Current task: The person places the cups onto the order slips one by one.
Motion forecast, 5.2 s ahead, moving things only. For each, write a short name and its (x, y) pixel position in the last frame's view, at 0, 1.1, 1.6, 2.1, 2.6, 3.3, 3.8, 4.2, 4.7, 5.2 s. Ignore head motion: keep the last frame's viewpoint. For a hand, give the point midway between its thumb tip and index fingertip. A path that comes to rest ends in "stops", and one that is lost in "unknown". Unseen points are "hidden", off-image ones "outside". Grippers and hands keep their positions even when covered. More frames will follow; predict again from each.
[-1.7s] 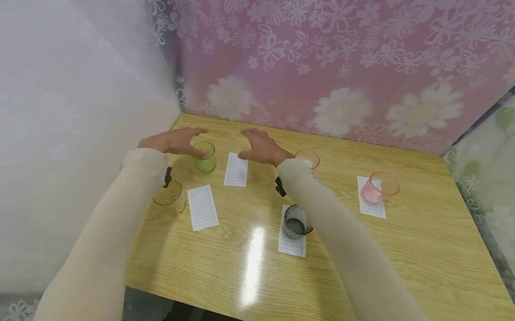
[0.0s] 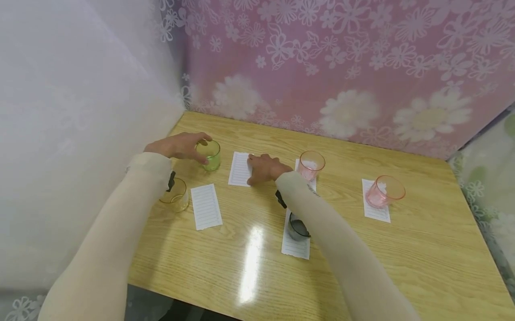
green translucent cup: (209, 155) (239, 155) (243, 158) stops
left hand: (217, 152) (246, 151) (250, 154) (251, 155) (251, 156) (254, 153) (242, 142) (232, 142) (220, 141) (205, 149)
right hand: (253, 170) (254, 171) (253, 171) (254, 174) (254, 173) (259, 165) (262, 156) (253, 158) (231, 174) (221, 190)

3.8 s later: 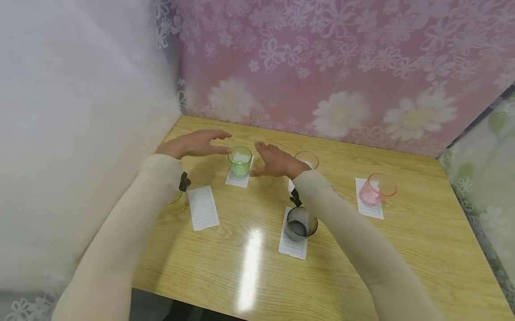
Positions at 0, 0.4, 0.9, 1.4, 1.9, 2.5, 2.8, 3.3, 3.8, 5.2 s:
yellow translucent cup: (177, 202) (177, 202) (177, 202) (177, 202) (177, 202) (177, 202) (177, 202) (174, 197) (174, 197) (190, 184)
left hand: (237, 143) (227, 144) (215, 143) (200, 151) (188, 160) (178, 175) (177, 184) (179, 191) (179, 192) (198, 181)
right hand: (257, 157) (248, 159) (226, 175) (217, 191) (214, 198) (214, 204) stops

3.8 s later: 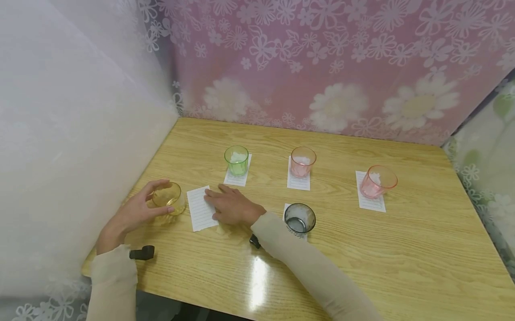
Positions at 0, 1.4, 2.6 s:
yellow translucent cup: (169, 199) (184, 186) hidden
left hand: (178, 194) (195, 182) unknown

